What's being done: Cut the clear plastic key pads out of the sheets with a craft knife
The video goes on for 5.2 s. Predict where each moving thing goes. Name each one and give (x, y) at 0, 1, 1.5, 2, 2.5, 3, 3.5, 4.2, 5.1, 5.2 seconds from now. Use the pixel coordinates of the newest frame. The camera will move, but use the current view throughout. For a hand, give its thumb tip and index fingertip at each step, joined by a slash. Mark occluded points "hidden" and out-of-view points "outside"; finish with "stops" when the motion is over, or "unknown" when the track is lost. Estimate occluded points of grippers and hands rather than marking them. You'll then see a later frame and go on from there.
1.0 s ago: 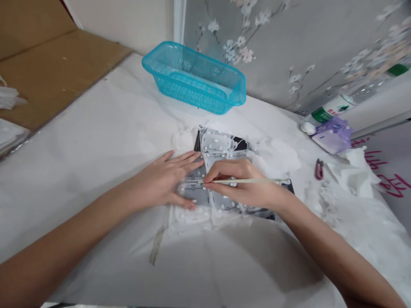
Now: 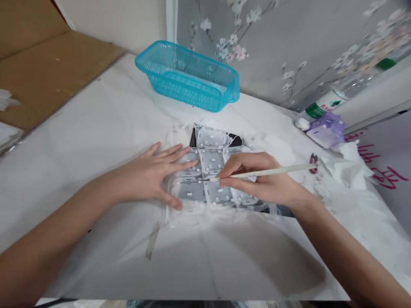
pale green craft knife: (260, 173) (235, 204) (245, 199) (244, 200) (252, 193) (245, 195) (253, 188) (242, 191) (253, 209) (258, 210)
clear plastic sheet of key pads: (211, 180) (212, 170) stops
left hand: (184, 208)/(196, 163) (181, 209)/(189, 150) stops
right hand: (221, 183)/(222, 183) (205, 210)/(204, 216) (213, 205)/(223, 217) (213, 208)/(213, 213) (223, 202)/(222, 208) (214, 205)/(213, 209) (217, 204)/(216, 203) (210, 204)/(208, 205) (216, 208)/(220, 219) (222, 209)/(224, 220)

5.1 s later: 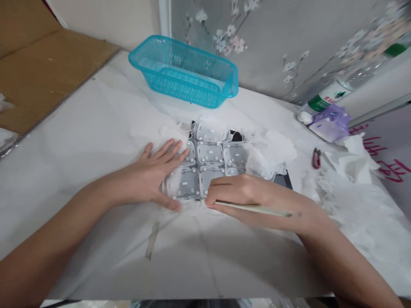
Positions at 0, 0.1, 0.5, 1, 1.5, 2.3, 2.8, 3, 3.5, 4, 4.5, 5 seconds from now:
pale green craft knife: (252, 209) (257, 213) (327, 203) (374, 191) stops
clear plastic sheet of key pads: (209, 167) (209, 167) (217, 172) (203, 183) (193, 183) (190, 186) (191, 190) (192, 190) (197, 186) (198, 188) (192, 190) (191, 185)
clear plastic key pad: hidden hidden hidden hidden hidden hidden hidden (202, 145) (279, 91) hidden hidden hidden
right hand: (213, 208)/(218, 219) (219, 209)/(222, 220) (297, 181)/(293, 178) (314, 182)/(298, 171) (202, 137)/(200, 134) (197, 140)/(195, 130) (199, 136)/(195, 130) (202, 132)/(195, 132) (312, 74)/(301, 81) unknown

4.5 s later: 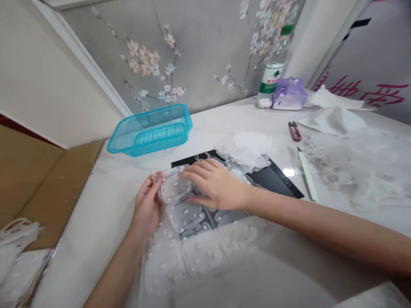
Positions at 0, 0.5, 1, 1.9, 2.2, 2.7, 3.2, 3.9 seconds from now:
clear plastic sheet of key pads: (196, 227) (194, 222) (195, 224) (199, 221) (209, 200) (216, 196) (224, 199) (223, 196)
clear plastic key pad: hidden hidden hidden hidden hidden hidden (198, 187) (231, 152)
left hand: (164, 177)/(164, 174) (185, 200)/(178, 174) (188, 199)/(172, 171) (192, 198)/(183, 173) (171, 189)/(160, 169) (190, 199)/(184, 183) (195, 193)/(198, 192) (183, 184)/(184, 182)
right hand: (189, 191)/(185, 174) (180, 198)/(177, 195) (184, 192)/(184, 191) (204, 183)/(203, 171) (205, 164)/(209, 173) (198, 178)/(191, 166) (193, 188)/(190, 189) (234, 136)/(239, 140)

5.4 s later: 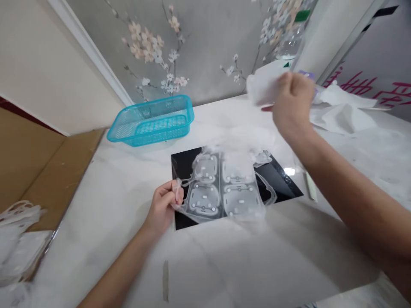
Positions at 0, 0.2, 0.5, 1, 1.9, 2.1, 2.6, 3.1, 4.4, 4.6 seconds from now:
clear plastic sheet of key pads: (222, 188) (220, 189) (219, 190) (215, 194) (212, 199) (213, 199) (214, 191) (207, 189) (207, 177) (206, 180)
clear plastic key pad: (265, 84) (250, 135) hidden hidden hidden hidden hidden hidden hidden hidden
clear plastic key pad: hidden hidden hidden hidden (188, 188) (190, 186) (269, 97) hidden hidden hidden
left hand: (180, 198)/(177, 199) (172, 194)/(173, 194) (174, 182)/(172, 196) (181, 185)/(166, 171) (194, 191)/(192, 191) (194, 190)/(194, 192) (196, 195)/(198, 193) (185, 192)/(184, 180) unknown

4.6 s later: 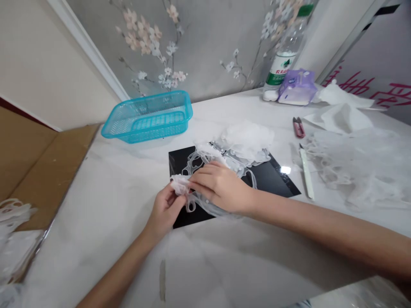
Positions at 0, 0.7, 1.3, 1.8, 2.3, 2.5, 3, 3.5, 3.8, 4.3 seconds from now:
clear plastic sheet of key pads: (204, 178) (199, 184) (201, 180) (194, 166) (201, 169) (200, 167) (198, 166) (191, 170) (190, 175) (186, 178)
clear plastic key pad: (184, 185) (238, 140) hidden hidden hidden hidden hidden hidden hidden hidden
clear plastic key pad: hidden hidden hidden hidden (186, 178) (189, 178) (240, 116) (295, 76) hidden hidden
left hand: (190, 197)/(188, 197) (161, 185)/(161, 189) (167, 176)/(156, 171) (139, 172)/(135, 177) (188, 186)/(188, 187) (188, 186)/(187, 201) (186, 185)/(189, 198) (169, 176)/(172, 185) (167, 186)/(166, 198) (172, 194)/(170, 204)
right hand: (188, 187)/(190, 189) (240, 123)/(246, 131) (192, 216)/(196, 203) (213, 145)/(216, 153) (190, 197)/(189, 185) (191, 195)/(193, 186) (247, 110)/(246, 118) (283, 86)/(274, 91) (227, 132)/(233, 138) (186, 174)/(184, 172)

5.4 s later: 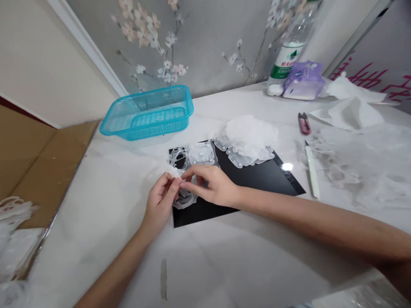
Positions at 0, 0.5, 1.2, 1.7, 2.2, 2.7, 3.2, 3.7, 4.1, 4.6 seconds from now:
clear plastic key pad: (180, 177) (185, 173) (249, 120) hidden hidden hidden hidden hidden hidden hidden
clear plastic key pad: hidden hidden hidden hidden (190, 167) (185, 169) (184, 176) (185, 179) (233, 118) (237, 130)
left hand: (181, 178)/(177, 190) (184, 184)/(177, 197) (174, 183)/(176, 191) (170, 185)/(169, 194) (159, 178)/(169, 201) (181, 178)/(183, 183) (186, 184)/(188, 192) (189, 189)/(190, 194) (182, 188)/(181, 197) (168, 185)/(166, 192)
right hand: (181, 186)/(182, 183) (191, 166)/(191, 168) (259, 100)/(261, 102) (189, 177)/(190, 154) (204, 160)/(203, 154) (201, 158)/(214, 149) (186, 180)/(187, 182) (194, 186)/(193, 190) (245, 101)/(240, 107) (249, 127)/(246, 131)

